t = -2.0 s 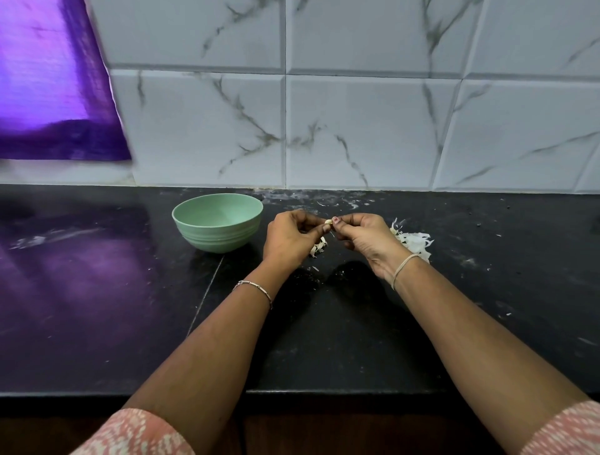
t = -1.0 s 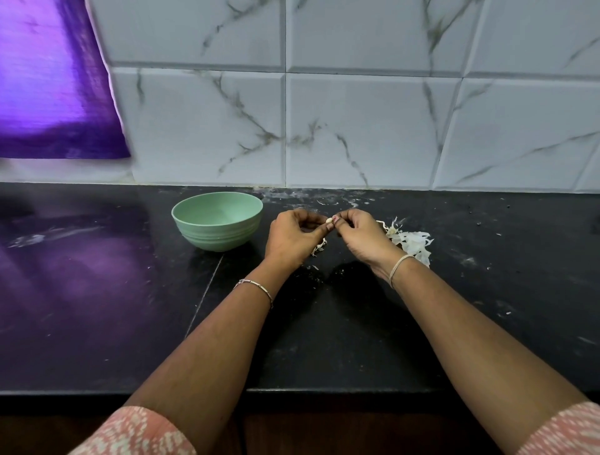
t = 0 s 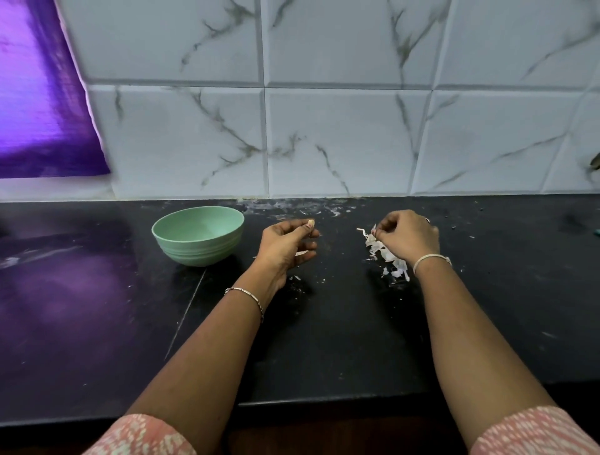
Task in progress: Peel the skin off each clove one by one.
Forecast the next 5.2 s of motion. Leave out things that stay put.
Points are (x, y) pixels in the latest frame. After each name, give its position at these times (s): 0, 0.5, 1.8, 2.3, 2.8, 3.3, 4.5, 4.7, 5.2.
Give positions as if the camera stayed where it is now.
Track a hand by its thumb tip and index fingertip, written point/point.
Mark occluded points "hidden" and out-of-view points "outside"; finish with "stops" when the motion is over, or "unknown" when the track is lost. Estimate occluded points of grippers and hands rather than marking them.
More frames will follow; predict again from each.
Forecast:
small garlic clove: (310, 223) (323, 228) (322, 227) (325, 225) (328, 231) (329, 232) (326, 225) (323, 224) (321, 224)
left hand: (314, 222)/(315, 223) (323, 228)/(324, 229) (319, 228)/(323, 223) (325, 227)/(326, 225) (321, 230)/(327, 233) (329, 237)/(329, 229) (326, 227)/(321, 227) (318, 225)/(319, 225) (321, 225)/(321, 223)
right hand: (374, 228)/(379, 233) (378, 222)/(385, 223) (327, 227)/(325, 230) (330, 222)/(331, 222) (366, 218)/(365, 212) (382, 235)/(381, 236) (333, 223)/(332, 221) stops

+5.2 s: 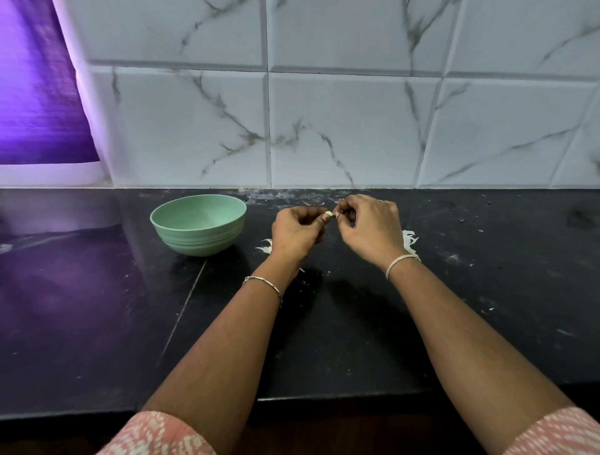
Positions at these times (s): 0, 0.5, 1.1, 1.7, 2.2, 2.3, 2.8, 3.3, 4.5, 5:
left hand: (327, 215)/(327, 214) (325, 220)/(327, 217) (333, 226)/(335, 219) (339, 230)/(336, 217) (335, 224)/(331, 218) (334, 224)/(331, 218) (324, 220)/(330, 220) stops
right hand: (338, 212)/(335, 210) (342, 212)/(339, 210) (391, 223)/(384, 225) (340, 223)/(340, 222) (339, 226)/(340, 224) (336, 226)/(340, 224) (337, 220)/(336, 217) stops

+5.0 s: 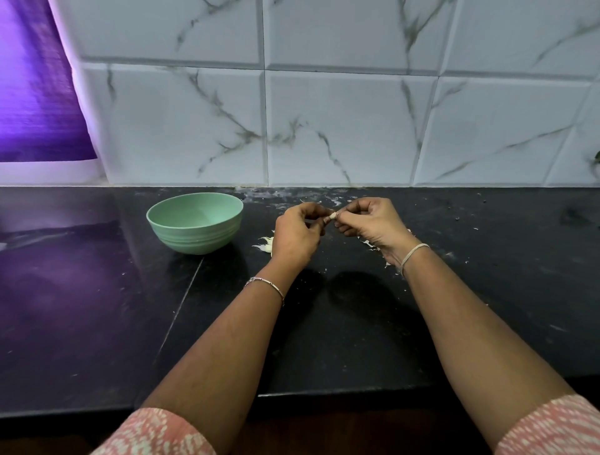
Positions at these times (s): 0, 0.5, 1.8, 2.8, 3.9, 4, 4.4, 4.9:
small garlic clove: (332, 216) (331, 216) (329, 211) (314, 205) hidden hidden hidden hidden
curved garlic clove: hidden hidden hidden hidden hidden hidden (277, 253) (293, 234)
left hand: (324, 219)/(333, 214) (322, 219)/(333, 215) (331, 212)/(330, 208) (316, 206)/(317, 208) (245, 198)/(246, 197) (262, 208)/(261, 206) (274, 255)/(273, 249) (291, 236)/(291, 235)
right hand: (337, 219)/(337, 219) (337, 218)/(338, 220) (334, 208)/(336, 206) (369, 197)/(376, 200) (275, 252)/(276, 248) (277, 252)/(277, 249) (284, 259)/(283, 250) (296, 236)/(290, 228)

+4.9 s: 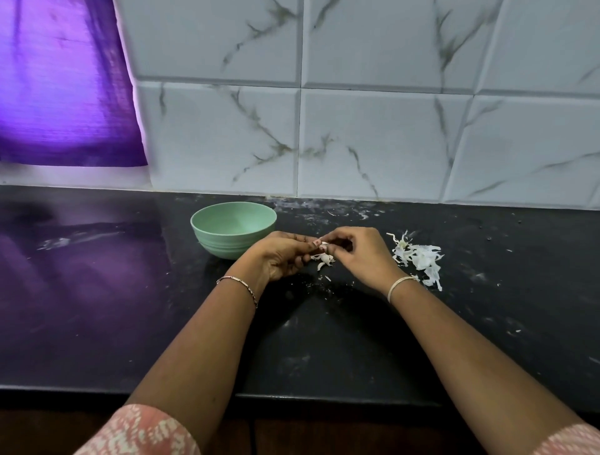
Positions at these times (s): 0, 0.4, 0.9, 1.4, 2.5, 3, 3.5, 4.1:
curved garlic clove: (322, 246) (332, 253) (343, 260) (344, 252) (335, 241) (323, 236) (328, 231) (331, 232)
left hand: (320, 247)/(320, 246) (331, 254)/(328, 251) (318, 245)/(319, 242) (315, 244)/(314, 240) (344, 259)/(341, 235) (328, 237)/(326, 234) (331, 233)/(332, 227) (325, 234)/(330, 226)
right hand: (325, 248)/(319, 240) (335, 255)/(338, 251) (342, 260)/(349, 263) (348, 256)/(349, 255) (330, 239)/(336, 244) (336, 230)/(339, 227) (332, 231)/(333, 233) (332, 231)/(334, 238)

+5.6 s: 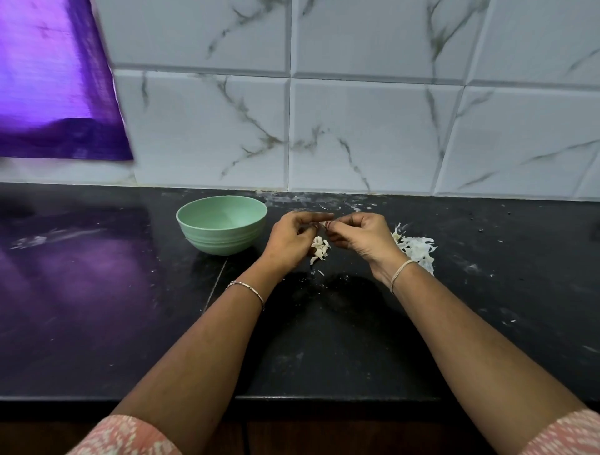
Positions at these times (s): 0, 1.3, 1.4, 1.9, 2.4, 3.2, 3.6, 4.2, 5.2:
left hand: (314, 227)/(332, 216) (319, 221)/(323, 219) (321, 222)/(323, 219) (319, 221)/(322, 215) (324, 222)/(325, 217) (326, 230)/(329, 221) (328, 237)/(330, 223) (332, 232)/(330, 220) (322, 227)/(323, 221)
right hand: (326, 225)/(328, 229) (329, 226)/(328, 227) (330, 227)/(329, 228) (328, 223)/(328, 225) (333, 220)/(332, 222) (392, 223)/(384, 222) (390, 221)/(392, 217) (328, 227)/(329, 231) (327, 234)/(328, 234)

